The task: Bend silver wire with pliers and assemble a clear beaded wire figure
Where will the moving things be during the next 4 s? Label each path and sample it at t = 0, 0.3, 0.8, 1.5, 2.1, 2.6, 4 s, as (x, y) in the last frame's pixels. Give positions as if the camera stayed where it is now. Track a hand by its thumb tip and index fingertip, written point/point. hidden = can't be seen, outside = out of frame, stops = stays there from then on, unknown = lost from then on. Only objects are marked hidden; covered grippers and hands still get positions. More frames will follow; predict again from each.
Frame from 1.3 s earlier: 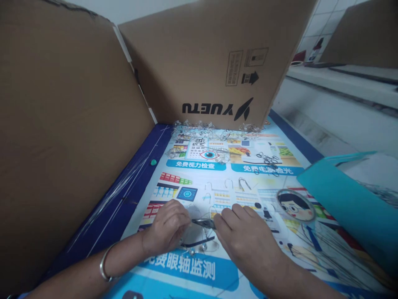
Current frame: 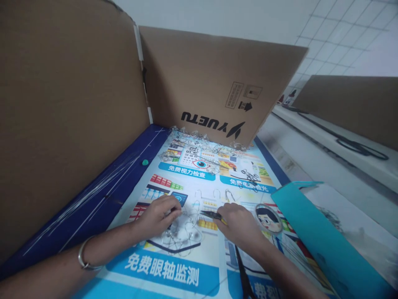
small metal pliers: (216, 216) (219, 213) (217, 203) (212, 212) (206, 207) (207, 205) (198, 213)
clear beaded silver wire figure: (186, 223) (184, 223) (186, 221) (185, 225) (183, 224) (184, 223) (171, 225)
right hand: (218, 217)/(222, 219) (220, 215)/(223, 216) (217, 204)/(222, 208) (210, 213)/(216, 215) (205, 208)/(210, 209) (206, 207)/(211, 209) (204, 216)/(203, 210)

